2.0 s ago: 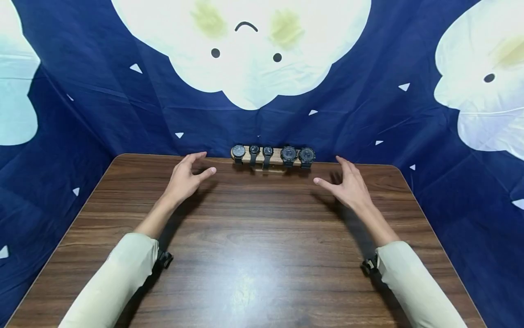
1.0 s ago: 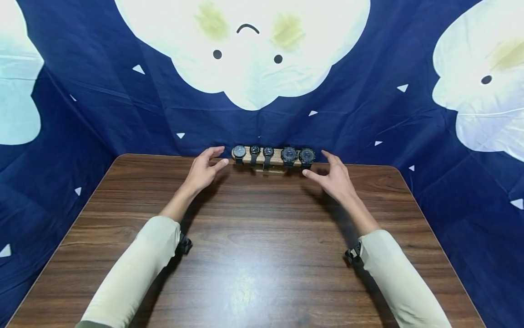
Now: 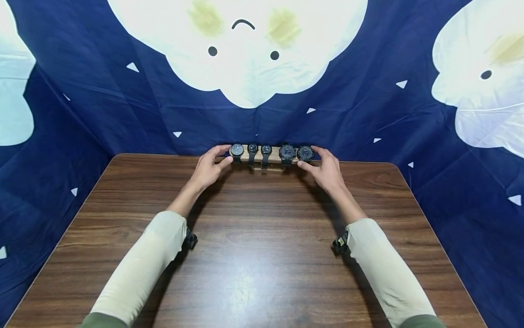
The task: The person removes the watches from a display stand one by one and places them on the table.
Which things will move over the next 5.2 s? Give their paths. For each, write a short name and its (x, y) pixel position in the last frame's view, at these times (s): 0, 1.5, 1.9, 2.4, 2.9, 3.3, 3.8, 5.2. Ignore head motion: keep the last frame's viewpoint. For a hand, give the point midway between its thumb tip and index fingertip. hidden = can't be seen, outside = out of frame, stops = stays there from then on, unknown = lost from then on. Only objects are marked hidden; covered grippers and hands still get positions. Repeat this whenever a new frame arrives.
black digital sports watch: (305, 154) (322, 157) (329, 159) (338, 163) (342, 165) (343, 167) (348, 170) (349, 174)
right hand: (299, 153) (316, 156) (323, 159) (332, 163) (337, 164) (338, 168) (343, 170) (346, 173)

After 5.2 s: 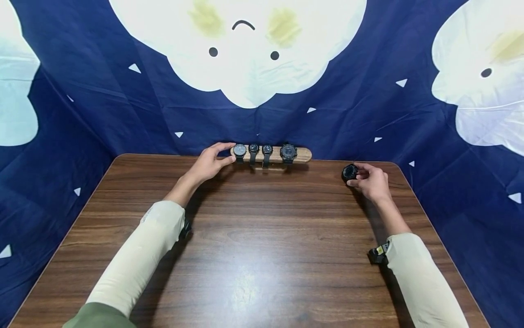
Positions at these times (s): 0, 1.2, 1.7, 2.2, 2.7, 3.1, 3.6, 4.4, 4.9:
right hand: (346, 172) (339, 165) (323, 162) (310, 160) (298, 154) (290, 153) (284, 153) stops

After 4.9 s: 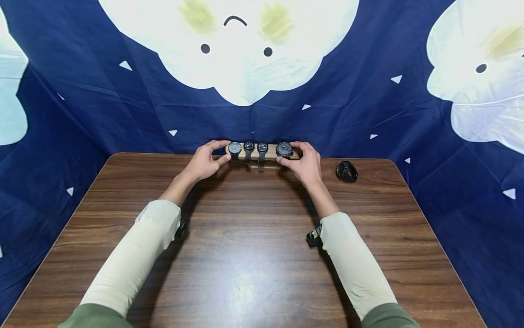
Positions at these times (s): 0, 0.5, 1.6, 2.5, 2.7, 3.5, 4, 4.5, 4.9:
chunky black round watch: (284, 149) (285, 150) (288, 150) (293, 150) (294, 150) (298, 150) (300, 150) (303, 151) (308, 152)
right hand: (277, 151) (278, 151) (282, 151) (286, 152) (288, 152) (292, 151) (294, 152) (297, 153) (301, 154)

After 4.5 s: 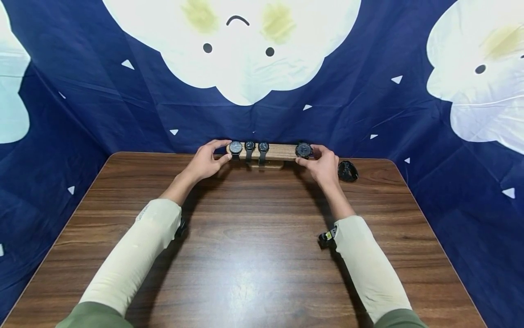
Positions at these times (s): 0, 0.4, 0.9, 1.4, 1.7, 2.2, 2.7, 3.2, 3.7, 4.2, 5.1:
chunky black round watch: (304, 150) (309, 152) (314, 153) (318, 157) (322, 163) (327, 172) (329, 180) (330, 184) (328, 185) stops
right hand: (297, 153) (302, 153) (307, 154) (313, 159) (317, 165) (322, 175) (325, 182) (328, 184) (324, 185) (325, 181) (318, 167)

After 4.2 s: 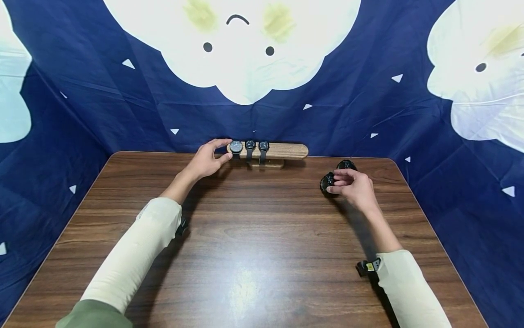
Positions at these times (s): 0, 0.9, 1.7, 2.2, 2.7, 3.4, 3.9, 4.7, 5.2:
right hand: (325, 180) (319, 166) (308, 159) (303, 156) (299, 155) (291, 150) (288, 150) (282, 150) (281, 150)

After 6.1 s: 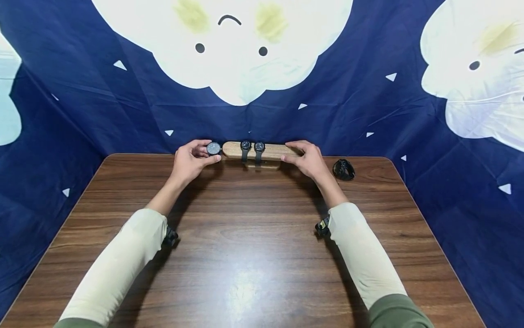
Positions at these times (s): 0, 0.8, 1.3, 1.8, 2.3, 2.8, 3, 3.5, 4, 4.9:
analog watch with gray dial: (214, 149) (211, 157) (204, 160) (205, 165) (206, 176) (207, 183) (208, 185) (207, 189) stops
left hand: (208, 149) (205, 159) (198, 161) (199, 166) (200, 177) (202, 185) (203, 187) (203, 192) stops

